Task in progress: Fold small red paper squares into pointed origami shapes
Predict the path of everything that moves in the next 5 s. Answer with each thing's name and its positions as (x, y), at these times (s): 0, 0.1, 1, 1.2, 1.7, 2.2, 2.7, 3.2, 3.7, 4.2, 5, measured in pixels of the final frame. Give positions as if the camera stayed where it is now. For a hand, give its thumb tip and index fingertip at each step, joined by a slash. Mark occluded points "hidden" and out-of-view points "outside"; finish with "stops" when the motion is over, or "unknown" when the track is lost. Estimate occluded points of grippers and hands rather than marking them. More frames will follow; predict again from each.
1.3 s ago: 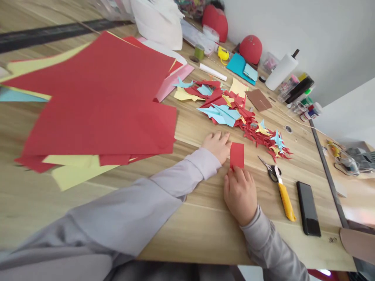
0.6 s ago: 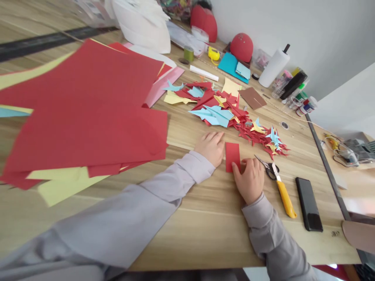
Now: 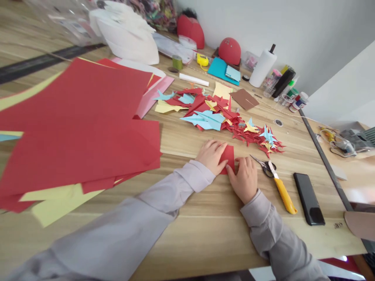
small red folded paper: (227, 159) (227, 161) (231, 147) (231, 145) (229, 140) (228, 145) (227, 153) (227, 154) (227, 153) (226, 151) (224, 150)
left hand: (226, 159)/(228, 144) (223, 158)/(228, 143) (222, 147)/(225, 135) (226, 151)/(228, 148) (226, 143)/(223, 144) (227, 145)/(220, 138) (227, 150)/(227, 147) (227, 149)/(227, 147) (227, 147)/(226, 148) (226, 146)/(224, 145) (226, 144)/(224, 144)
right hand: (229, 166)/(235, 162) (228, 166)/(235, 159) (231, 144)/(227, 143) (231, 144)/(228, 147) (233, 145)/(229, 142) (228, 146)/(228, 147) (229, 147)/(230, 146) stops

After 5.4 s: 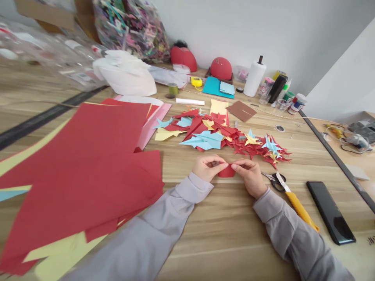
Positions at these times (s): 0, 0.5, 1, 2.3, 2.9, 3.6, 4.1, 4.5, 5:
small red folded paper: (227, 170) (228, 171) (229, 170) (227, 163) (228, 168) (228, 169) (227, 179) (229, 178) (232, 174)
left hand: (229, 165)/(227, 165) (230, 165)/(224, 165) (231, 165)/(226, 168) (226, 157)/(224, 158) (228, 159)/(225, 165) (228, 160)/(226, 164) (230, 170)/(227, 177) (227, 170)/(230, 174) (226, 167)/(226, 171)

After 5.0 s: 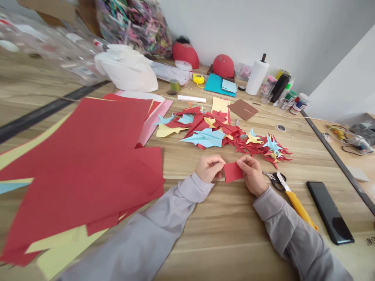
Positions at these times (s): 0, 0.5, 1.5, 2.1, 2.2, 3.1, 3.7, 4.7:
small red folded paper: (233, 172) (225, 175) (224, 168) (228, 175) (228, 175) (234, 167) (226, 171) (220, 168)
left hand: (227, 165)/(227, 169) (230, 164)/(228, 167) (227, 157)/(225, 160) (230, 166)/(230, 169) (230, 167)/(230, 168) (228, 161)/(225, 164) (231, 163)/(229, 165) (225, 157)/(220, 158)
right hand: (238, 160)/(240, 164) (230, 168)/(231, 172) (233, 164)/(233, 167) (232, 166)/(232, 167) (232, 166)/(232, 167) (240, 158)/(239, 159) (230, 169)/(230, 169) (228, 171)/(232, 172)

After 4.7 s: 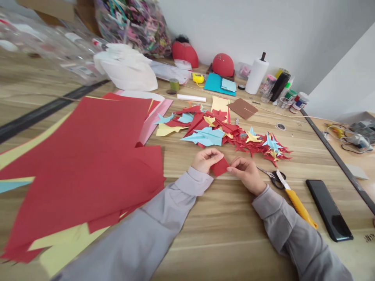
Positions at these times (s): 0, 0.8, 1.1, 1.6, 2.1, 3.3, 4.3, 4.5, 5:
left hand: (225, 155)/(220, 156) (230, 160)/(228, 161) (229, 159)/(228, 162) (230, 161)/(229, 162) (231, 163)/(229, 166) (226, 156)/(226, 163) (231, 162)/(229, 166) (229, 160)/(228, 167) (229, 159)/(228, 160)
right hand: (228, 169)/(232, 170) (229, 167)/(227, 161) (229, 166)/(227, 163) (229, 167)/(229, 165) (228, 168)/(228, 168) (228, 169)/(227, 167) (229, 169)/(230, 169) (228, 169)/(230, 170) (228, 168)/(226, 161)

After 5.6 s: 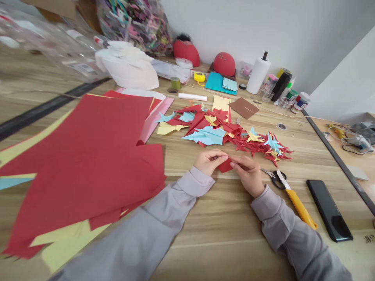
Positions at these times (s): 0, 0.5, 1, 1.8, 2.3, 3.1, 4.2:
small red folded paper: (226, 165) (227, 169) (231, 169) (236, 164) (229, 163) (231, 158) (234, 155)
right hand: (232, 164)/(228, 158) (233, 163)/(230, 161) (235, 162)/(233, 162) (242, 156)/(242, 157) (236, 159)/(236, 159) (236, 163)/(234, 160) (238, 163)/(234, 160)

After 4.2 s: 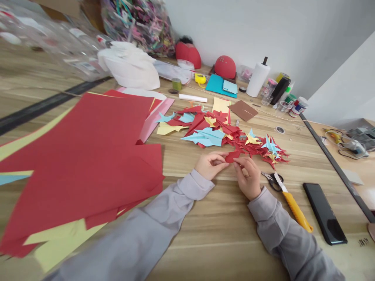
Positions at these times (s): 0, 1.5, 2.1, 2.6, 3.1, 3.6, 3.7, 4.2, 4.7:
small red folded paper: (232, 157) (222, 155) (231, 155) (228, 155) (226, 151) (227, 152) (229, 152) stops
left hand: (231, 164)/(227, 164) (224, 154)/(221, 148) (227, 157)/(224, 157) (225, 157)/(227, 153) (226, 158)/(226, 151) (230, 161)/(227, 153) (230, 160)/(227, 152) (229, 159)/(227, 156) (230, 160)/(227, 157)
right hand: (236, 165)/(232, 161) (232, 171)/(224, 160) (234, 168)/(231, 160) (229, 168)/(229, 162) (230, 167)/(227, 163) (232, 163)/(232, 162) (233, 161)/(233, 164) (235, 161)/(233, 162) (236, 160)/(235, 163)

